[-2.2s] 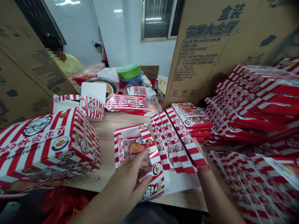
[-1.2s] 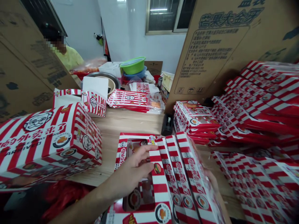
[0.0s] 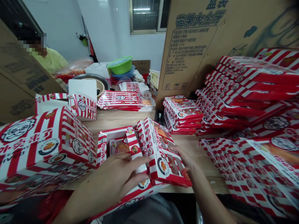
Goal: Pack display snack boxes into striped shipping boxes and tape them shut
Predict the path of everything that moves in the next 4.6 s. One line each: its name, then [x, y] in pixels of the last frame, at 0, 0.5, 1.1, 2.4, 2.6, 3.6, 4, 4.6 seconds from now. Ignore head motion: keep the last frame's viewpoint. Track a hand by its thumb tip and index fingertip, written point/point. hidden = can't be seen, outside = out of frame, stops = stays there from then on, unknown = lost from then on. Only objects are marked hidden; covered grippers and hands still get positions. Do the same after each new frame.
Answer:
red-and-white striped shipping box with window and lid: [122, 165] [118, 166] [113, 172] [117, 183] [116, 182] [114, 180] [111, 186] [109, 189]
bunch of striped display snack boxes: [163, 152] [160, 149] [160, 156] [163, 166] [160, 166] [162, 167] [155, 164] [156, 173]
left hand: [145, 181]/[152, 165] [151, 182]/[156, 171] [156, 185]/[151, 184] [128, 135]/[139, 132] [124, 137]/[135, 124] [127, 185]/[133, 168] [120, 141]/[127, 129] [124, 139]/[133, 131]
right hand: [167, 148]/[160, 152] [163, 141]/[155, 145] [164, 151]/[157, 144] [169, 159]/[161, 156] [163, 153]/[157, 154] [165, 157]/[159, 144] [157, 141]/[158, 126] [146, 135]/[145, 134]

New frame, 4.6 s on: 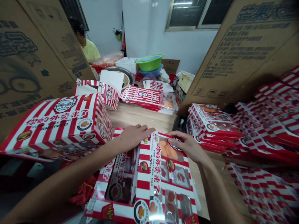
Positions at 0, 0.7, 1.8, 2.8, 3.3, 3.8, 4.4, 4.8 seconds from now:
red-and-white striped shipping box with window and lid: [122, 177] [122, 178] [128, 171] [134, 171] [138, 170] [163, 161] [166, 155] [165, 154]
bunch of striped display snack boxes: [173, 180] [169, 179] [161, 170] [150, 168] [149, 169] [161, 163] [164, 159] [164, 159]
left hand: [144, 136]/[153, 130] [143, 135]/[146, 134] [110, 142]/[110, 139] [112, 145]/[125, 147] [103, 162]/[115, 165] [150, 205]/[152, 206] [157, 166]/[152, 143] [158, 183]/[161, 150]
right hand: [169, 139]/[166, 137] [166, 141]/[163, 139] [165, 147]/[157, 144] [163, 139]/[150, 141] [155, 143]/[153, 125] [150, 182]/[147, 148] [155, 183]/[170, 149] [172, 189]/[178, 150]

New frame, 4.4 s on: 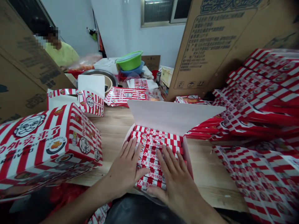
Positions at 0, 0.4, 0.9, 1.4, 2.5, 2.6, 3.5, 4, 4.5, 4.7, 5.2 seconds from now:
red-and-white striped shipping box with window and lid: [156, 157] [155, 156] [154, 160] [152, 167] [166, 179] [164, 179] [169, 179] [173, 184] [157, 165] [156, 161] [154, 159]
bunch of striped display snack boxes: [154, 162] [154, 161] [155, 168] [154, 173] [178, 183] [176, 182] [180, 180] [181, 184] [162, 173] [157, 167] [155, 166]
left hand: [149, 171]/[142, 146] [151, 189]/[151, 151] [164, 205]/[168, 164] [169, 166]/[164, 141] [155, 150]/[153, 137] [155, 149]/[154, 134] [156, 141]/[158, 133] unknown
right hand: [148, 189]/[158, 151] [166, 191]/[166, 150] [184, 193]/[189, 164] [189, 187]/[189, 164] [186, 149]/[188, 140] [179, 144]/[178, 139] [208, 146]/[199, 139] [212, 182]/[185, 168] unknown

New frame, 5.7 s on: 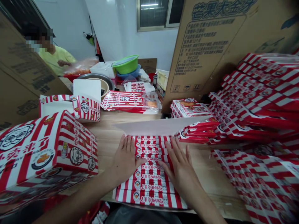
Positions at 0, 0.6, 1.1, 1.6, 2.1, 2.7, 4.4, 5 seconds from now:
red-and-white striped shipping box with window and lid: [150, 168] [150, 167] [151, 169] [157, 174] [152, 177] [151, 182] [149, 179] [152, 181]
left hand: [146, 161]/[134, 140] [123, 154]/[117, 137] [127, 143]/[124, 131] [141, 140]/[146, 138] [171, 165]/[172, 148] [118, 218]/[122, 182] unknown
right hand: [162, 160]/[168, 140] [178, 160]/[185, 142] [172, 159]/[167, 147] [182, 166]/[177, 152] [172, 146]/[169, 137] outside/[179, 187] outside [115, 208]/[108, 190]

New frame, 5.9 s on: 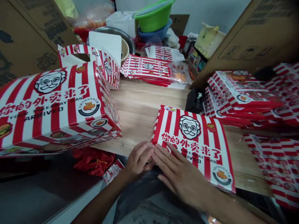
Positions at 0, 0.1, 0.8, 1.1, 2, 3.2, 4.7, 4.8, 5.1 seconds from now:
red-and-white striped shipping box with window and lid: [192, 146] [192, 146] [197, 143] [184, 133] [175, 111] [173, 110] [198, 110] stops
left hand: [152, 161]/[153, 152] [153, 162]/[155, 156] [156, 154]/[156, 137] [159, 156]/[167, 151] [166, 137]/[170, 133] [166, 136]/[168, 133] [194, 124]/[193, 131] [189, 120]/[192, 126] [200, 142]/[198, 127]
right hand: [161, 169]/[152, 154] [169, 170]/[162, 155] [212, 182]/[217, 171] [219, 151]/[206, 145] [194, 109]/[192, 110] unknown

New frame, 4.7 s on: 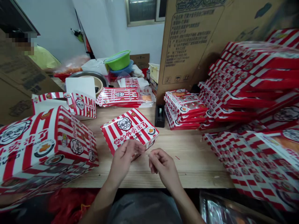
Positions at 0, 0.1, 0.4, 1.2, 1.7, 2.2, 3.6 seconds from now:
strip of clear tape: [148, 154] [145, 152] [142, 153] [159, 162] [163, 156] [156, 169] [140, 149]
left hand: [135, 142]/[141, 146] [129, 140]/[140, 142] [140, 155]/[139, 143] [145, 168]/[148, 169] [140, 157]/[153, 150] [141, 174]/[154, 179] [133, 135]/[129, 124]
right hand: [150, 153]/[150, 159] [147, 151]/[148, 157] [145, 154]/[146, 159] [164, 167]/[165, 176] [175, 167]/[175, 178] [157, 186]/[148, 177] [139, 148]/[142, 158]

